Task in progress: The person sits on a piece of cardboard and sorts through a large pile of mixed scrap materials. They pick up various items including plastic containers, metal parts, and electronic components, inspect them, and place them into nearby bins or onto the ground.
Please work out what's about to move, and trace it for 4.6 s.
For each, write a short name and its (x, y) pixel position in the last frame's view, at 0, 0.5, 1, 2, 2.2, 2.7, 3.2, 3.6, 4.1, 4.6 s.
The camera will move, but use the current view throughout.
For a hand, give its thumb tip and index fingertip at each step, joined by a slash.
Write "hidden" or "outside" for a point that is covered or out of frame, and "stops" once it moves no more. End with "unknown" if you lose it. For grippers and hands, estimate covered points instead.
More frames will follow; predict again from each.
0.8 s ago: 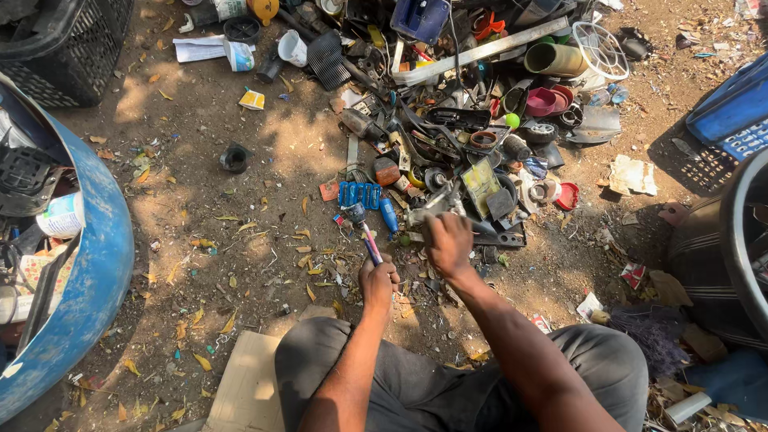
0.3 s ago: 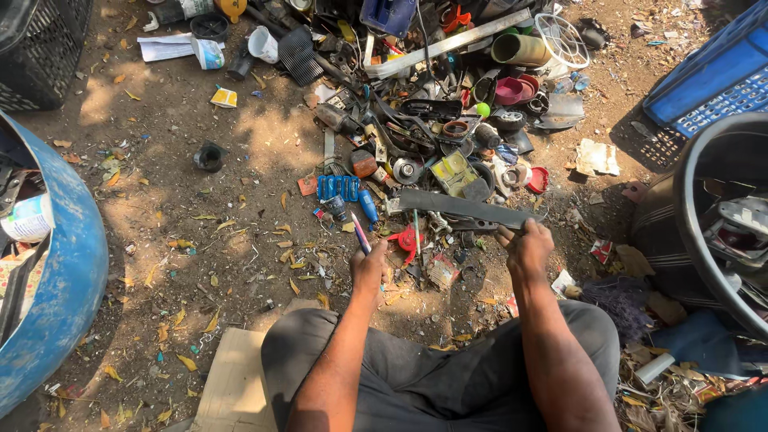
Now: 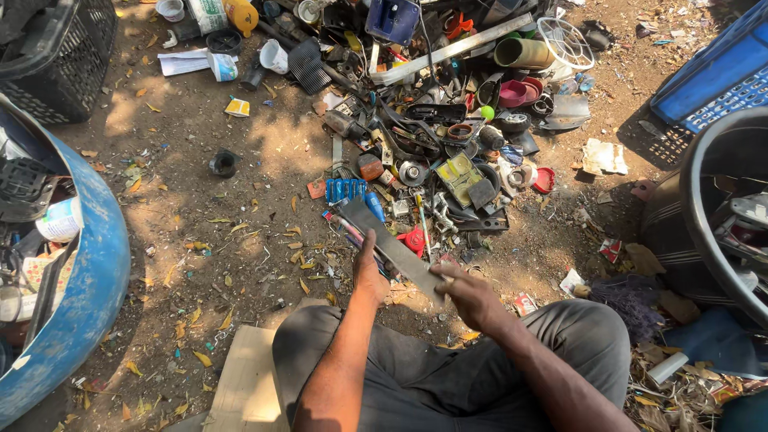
purple and white toothbrush: (352, 230) (298, 254) (303, 240) (375, 245) (363, 245) (370, 245) (377, 244) (421, 243) (351, 225) (346, 235)
long dark flat strip: (394, 250) (378, 249) (366, 252) hidden hidden hidden hidden hidden hidden hidden
flat black plastic bracket: (485, 222) (485, 222) (485, 222) (485, 222) (485, 222) (456, 212) (450, 231) hidden hidden hidden
black rectangular plate: hidden hidden hidden hidden hidden hidden (448, 253) (448, 253) (356, 212) (358, 242)
red plastic piece: (414, 240) (414, 240) (414, 240) (414, 240) (414, 240) (414, 240) (414, 240) (414, 240) (414, 240) (374, 249)
left hand: (370, 236)/(378, 243) (319, 245)/(325, 257) (311, 238)/(329, 251) (394, 255)/(393, 251) (381, 257)/(379, 261) (385, 253)/(383, 259) (390, 258)/(388, 265) (431, 258)/(418, 264) (377, 247)/(366, 253) (367, 246)/(367, 257)
right hand: (451, 279)/(445, 280) (413, 290)/(416, 299) (426, 287)/(418, 276) (568, 258)/(568, 245) (489, 227)/(488, 220) (484, 220)/(483, 207) (469, 234)/(468, 229) (653, 288)/(650, 271) (429, 234)/(433, 221) (372, 259)/(378, 235)

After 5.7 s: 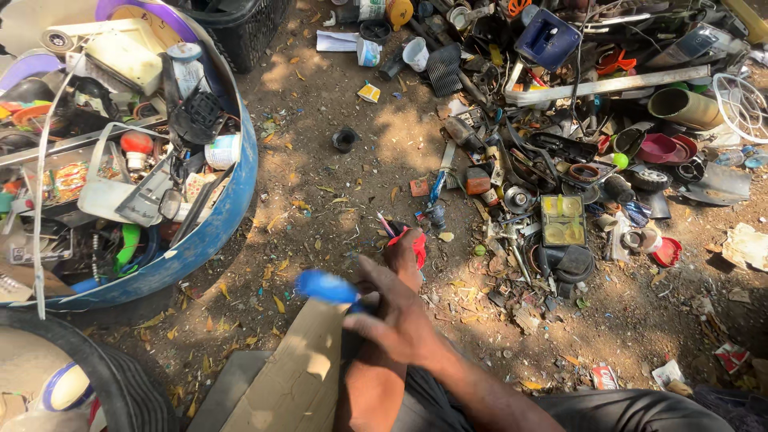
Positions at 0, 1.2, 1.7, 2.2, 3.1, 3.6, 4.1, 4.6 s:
red plastic piece: (414, 246) (182, 116) stops
orange and grey lamp housing: (478, 180) (489, 186) (469, 172) (509, 280) (443, 249) (499, 311) (514, 297) (484, 314)
dark translucent cylindrical part: (462, 133) (462, 133) (462, 133) (462, 133) (462, 133) (462, 133) (494, 159) (517, 277)
left hand: (409, 241)/(406, 235) (488, 203)/(482, 174) (467, 176)/(467, 156) (515, 274)/(507, 261) (461, 261)/(453, 249) (480, 174)/(480, 161) (497, 169)/(494, 163) (512, 295)/(510, 283)
right hand: (391, 288)/(400, 260) (519, 328)/(522, 311) (509, 317)/(514, 298) (528, 305)/(522, 297) (523, 320)/(529, 290) (506, 324)/(510, 303) (516, 307)/(525, 292) (507, 325)/(521, 288)

